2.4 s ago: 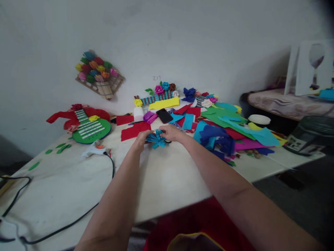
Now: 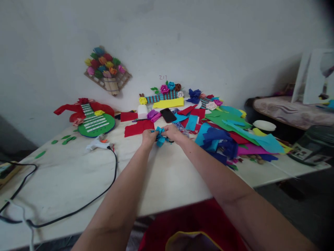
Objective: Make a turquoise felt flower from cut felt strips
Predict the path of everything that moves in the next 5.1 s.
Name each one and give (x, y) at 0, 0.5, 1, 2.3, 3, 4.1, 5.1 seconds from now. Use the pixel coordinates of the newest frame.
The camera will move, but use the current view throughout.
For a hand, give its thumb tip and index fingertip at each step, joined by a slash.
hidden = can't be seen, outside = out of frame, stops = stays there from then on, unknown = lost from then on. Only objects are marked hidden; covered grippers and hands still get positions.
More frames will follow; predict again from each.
turquoise felt flower: (160, 136) (159, 138) (161, 143) (159, 139) stops

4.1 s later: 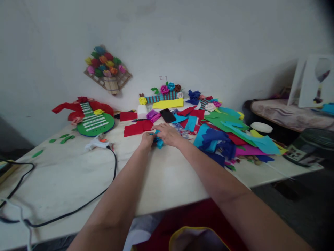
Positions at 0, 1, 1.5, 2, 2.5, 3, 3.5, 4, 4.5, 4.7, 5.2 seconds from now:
turquoise felt flower: (158, 140) (159, 139) (158, 135) (158, 132) (159, 133) (160, 136) stops
left hand: (158, 135)/(156, 137) (158, 135)/(157, 136) (155, 127)/(157, 131) (159, 133)/(158, 132) (158, 134)/(155, 134) (159, 136)/(160, 135) stops
right hand: (159, 137)/(157, 139) (160, 136)/(159, 138) (161, 132)/(160, 133) (161, 130)/(162, 132) (165, 125)/(162, 125) (163, 126)/(162, 126) (162, 130)/(160, 128) (164, 130)/(161, 128) (163, 129)/(164, 132) stops

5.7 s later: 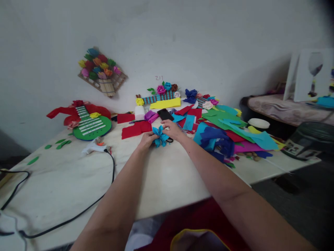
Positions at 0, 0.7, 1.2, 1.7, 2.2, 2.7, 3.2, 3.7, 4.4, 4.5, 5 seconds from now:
left hand: (160, 136)/(160, 136) (159, 135)/(159, 136) (161, 135)/(159, 136) (158, 130)/(159, 134) (158, 131)/(158, 136) (154, 131)/(155, 135) (154, 127)/(155, 131) (160, 132)/(158, 134) (160, 135)/(159, 135) stops
right hand: (163, 131)/(163, 132) (163, 132)/(162, 132) (163, 133)/(162, 133) (163, 135)/(160, 134) (163, 136)/(159, 136) (162, 136)/(159, 138) (162, 133)/(159, 135) (162, 131)/(160, 132) stops

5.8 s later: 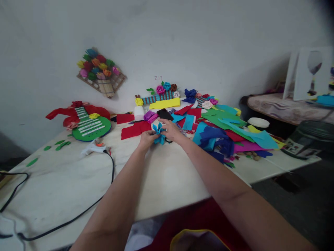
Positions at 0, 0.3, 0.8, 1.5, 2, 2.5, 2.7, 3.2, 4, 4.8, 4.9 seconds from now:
left hand: (160, 135)/(159, 135) (157, 131)/(157, 134) (157, 133)/(157, 136) (155, 131)/(154, 134) (155, 131)/(153, 133) (155, 131)/(154, 134) (156, 130)/(154, 134) (158, 131)/(155, 135) (154, 127)/(155, 130) (159, 133)/(158, 132) (158, 134)/(158, 132)

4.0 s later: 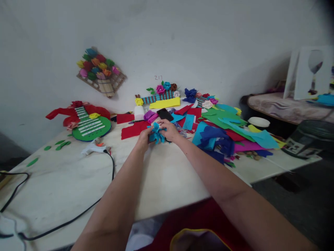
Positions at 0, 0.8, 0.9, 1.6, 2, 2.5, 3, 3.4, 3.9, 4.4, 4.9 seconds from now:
left hand: (155, 127)/(155, 130) (159, 133)/(158, 132) (158, 133)/(158, 132) (159, 134)/(158, 133) (158, 135)/(157, 133) (160, 137)/(158, 135) stops
right hand: (160, 131)/(159, 132) (160, 132)/(159, 131) (160, 132)/(159, 131) (160, 132)/(160, 131) (159, 133)/(158, 131) (167, 125)/(162, 126) (163, 128)/(162, 128) stops

